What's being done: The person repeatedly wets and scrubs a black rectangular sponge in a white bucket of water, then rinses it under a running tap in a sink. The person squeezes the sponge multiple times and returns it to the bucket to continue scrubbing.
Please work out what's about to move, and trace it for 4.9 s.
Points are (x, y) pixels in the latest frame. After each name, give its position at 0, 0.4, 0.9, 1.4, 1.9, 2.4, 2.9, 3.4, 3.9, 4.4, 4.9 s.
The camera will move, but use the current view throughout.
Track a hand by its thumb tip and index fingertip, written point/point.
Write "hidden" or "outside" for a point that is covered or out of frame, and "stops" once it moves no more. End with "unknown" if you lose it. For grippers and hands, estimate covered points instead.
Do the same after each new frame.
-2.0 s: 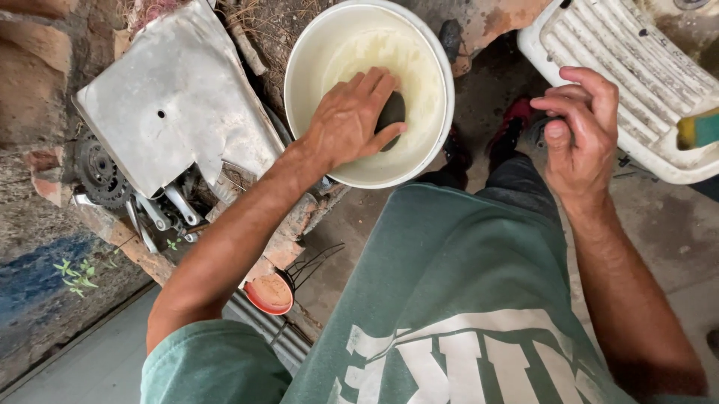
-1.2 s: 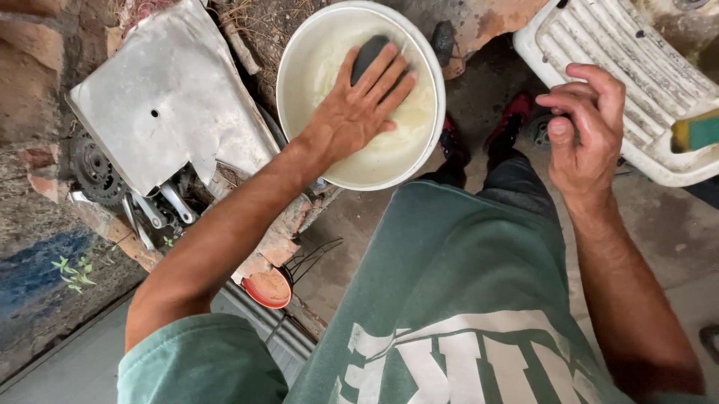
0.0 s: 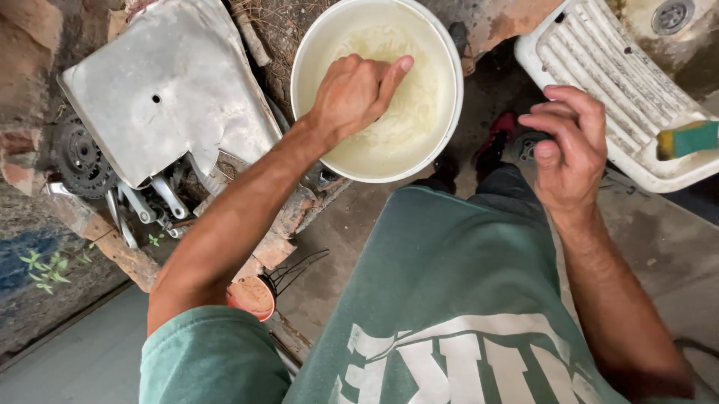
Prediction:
black foam sponge: (373, 103) (379, 104) (354, 110) (373, 96) (357, 110) (356, 109) (360, 123) (362, 128) (301, 105) (340, 105) (374, 85)
left hand: (405, 63)/(374, 101) (367, 106)/(358, 73) (312, 115)/(341, 68) (307, 107)/(359, 77) (384, 152)/(370, 112) (357, 153)/(362, 120) (350, 152)/(362, 147) (353, 159)/(359, 127) (316, 122)/(312, 108) (354, 140)/(342, 98) (322, 144)/(320, 143)
right hand: (548, 150)/(525, 118) (387, 135)/(410, 59) (360, 116)/(373, 60) (362, 143)/(376, 48) (346, 157)/(355, 67) (362, 146)/(374, 56) (371, 171)/(376, 77) (378, 167)/(371, 96) (408, 61)/(413, 47) (343, 123)/(348, 57) (380, 125)/(351, 86)

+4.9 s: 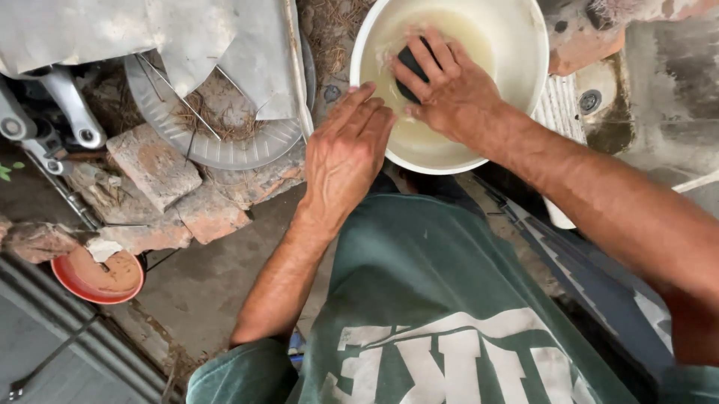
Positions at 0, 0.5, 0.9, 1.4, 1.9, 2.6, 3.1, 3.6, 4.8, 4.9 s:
black foam sponge: (416, 67) (412, 60) (444, 80) (426, 54) (403, 85) (406, 82) (442, 68) (474, 49) (445, 64) (435, 64)
left hand: (394, 114)/(387, 112) (393, 117)/(386, 119) (393, 115)/(383, 129) (418, 156)/(384, 123) (415, 173)/(384, 127) (417, 176)/(379, 131) (418, 172)/(380, 134) stops
right hand: (404, 112)/(389, 58) (406, 68)/(418, 53) (425, 52)/(457, 63) (414, 89)/(419, 5) (393, 113)/(391, 65) (406, 113)/(391, 61) (430, 62)/(444, 55) (446, 27)/(442, 30) (434, 80)/(437, 11) (425, 94)/(437, 7)

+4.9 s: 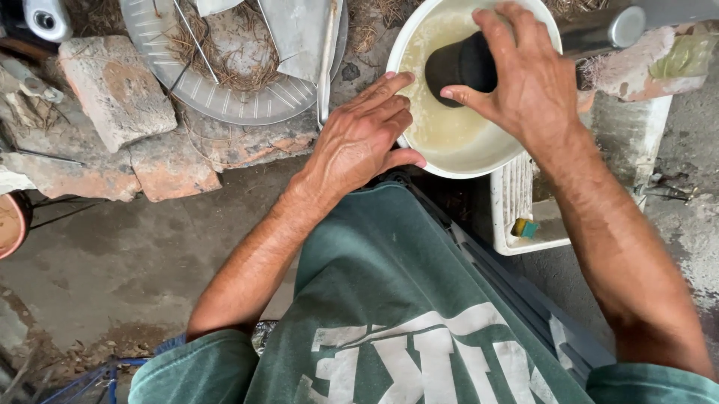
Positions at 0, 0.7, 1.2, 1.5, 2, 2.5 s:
black foam sponge: (463, 70) (427, 82) (423, 86) (486, 67) (500, 55) (507, 64)
right hand: (445, 95)/(481, 16) (413, 108)/(409, 63) (426, 107)/(407, 63) (469, 70)/(461, 29) (481, 42)/(480, 56) (491, 45)/(495, 53)

